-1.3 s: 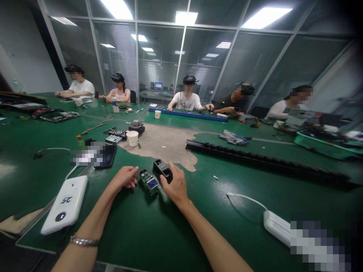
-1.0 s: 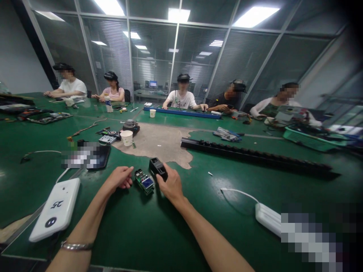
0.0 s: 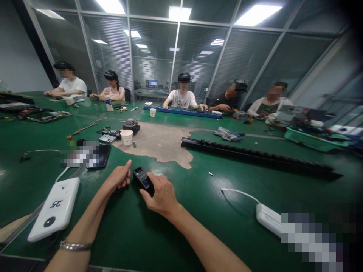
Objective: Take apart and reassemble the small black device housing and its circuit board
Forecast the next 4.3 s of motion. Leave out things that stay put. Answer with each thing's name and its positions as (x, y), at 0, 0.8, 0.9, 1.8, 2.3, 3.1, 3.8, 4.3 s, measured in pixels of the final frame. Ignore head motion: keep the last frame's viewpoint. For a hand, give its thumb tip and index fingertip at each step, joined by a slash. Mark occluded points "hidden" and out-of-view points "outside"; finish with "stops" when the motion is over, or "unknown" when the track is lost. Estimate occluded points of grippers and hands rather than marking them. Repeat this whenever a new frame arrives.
small black device housing: (143, 181) (145, 175) (147, 172) (159, 167) (156, 164) (143, 180) (144, 177) (158, 167)
right hand: (144, 190)/(148, 174) (146, 184)/(151, 168) (149, 179)/(154, 164) (161, 172)/(167, 159) (158, 173)/(162, 160) (144, 188)/(147, 175) (146, 186)/(149, 170) (160, 173)/(164, 161)

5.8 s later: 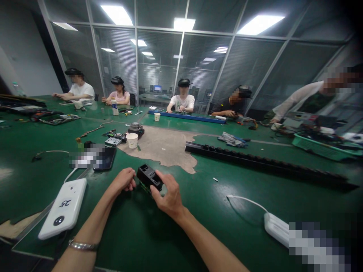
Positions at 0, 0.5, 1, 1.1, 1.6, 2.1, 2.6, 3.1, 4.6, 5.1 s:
small black device housing: (149, 178) (149, 185) (148, 184) (148, 184) (164, 168) (162, 173) (164, 168) (149, 180) (161, 173) (162, 174)
right hand: (155, 187)/(156, 171) (151, 192)/(152, 179) (151, 193)/(152, 178) (151, 192)/(152, 177) (166, 174)/(169, 164) (164, 179)/(168, 165) (167, 175)/(169, 164) (153, 190)/(154, 174) (164, 180)/(167, 168) (165, 182)/(167, 168)

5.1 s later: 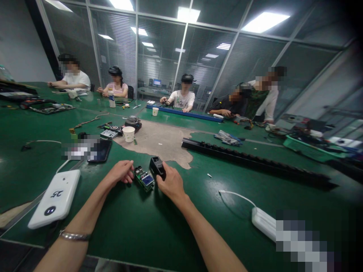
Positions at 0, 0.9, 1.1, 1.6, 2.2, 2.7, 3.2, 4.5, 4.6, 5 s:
small black device housing: (157, 168) (144, 173) (144, 173) (144, 175) (142, 175) (155, 161) (158, 171) (164, 169) (164, 168) (149, 169)
right hand: (160, 175)/(163, 162) (148, 186)/(149, 166) (148, 186)/(148, 167) (148, 186)/(148, 170) (142, 186)/(146, 169) (156, 170)/(161, 157) (158, 179)/(166, 163) (166, 176)/(172, 165) (167, 175)/(172, 164) (149, 178)/(158, 164)

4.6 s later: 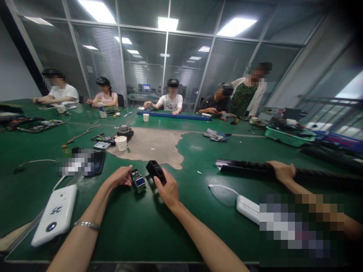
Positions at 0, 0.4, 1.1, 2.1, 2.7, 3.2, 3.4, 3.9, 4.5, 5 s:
small black device housing: (155, 172) (141, 175) (137, 182) (155, 174) (157, 173) (138, 175) (138, 180) (141, 177) (151, 166) (163, 171)
right hand: (158, 178)/(162, 168) (142, 183)/(149, 169) (136, 193)/(143, 176) (156, 182)/(162, 167) (158, 177)/(162, 168) (140, 184)/(145, 169) (139, 190)/(143, 173) (142, 188)/(146, 172) (153, 175)/(159, 162) (165, 177)/(168, 169)

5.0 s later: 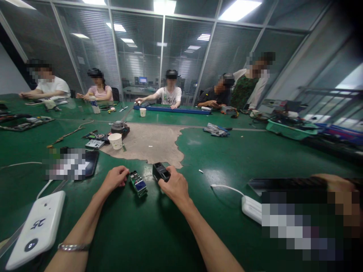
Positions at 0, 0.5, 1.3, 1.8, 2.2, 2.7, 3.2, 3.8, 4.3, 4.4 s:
small black device housing: (161, 172) (160, 174) (135, 178) (136, 184) (138, 178) (160, 173) (154, 171) (133, 182) stops
left hand: (131, 171)/(130, 175) (131, 171)/(130, 173) (126, 163)/(128, 169) (126, 164)/(128, 171) (129, 166)/(129, 171) stops
right hand: (164, 179)/(167, 170) (163, 182)/(165, 170) (137, 189)/(140, 172) (134, 197)/(141, 174) (141, 191)/(145, 171) (163, 182)/(167, 174) (156, 180)/(157, 171) (135, 193)/(137, 177) (139, 196)/(140, 176) (139, 195)/(141, 176)

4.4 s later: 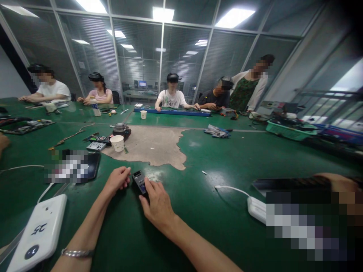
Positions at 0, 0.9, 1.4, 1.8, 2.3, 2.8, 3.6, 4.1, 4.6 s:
small black device housing: (140, 183) (161, 173) (161, 180) (162, 180) (144, 179) (140, 188) (161, 170) (165, 176) (157, 172)
right hand: (144, 197)/(146, 178) (164, 182)/(167, 169) (163, 189)/(168, 172) (164, 187)/(168, 174) (146, 190)/(151, 173) (142, 199)/(145, 182) (161, 179)/(166, 166) (164, 187)/(171, 174) (158, 182)/(162, 167)

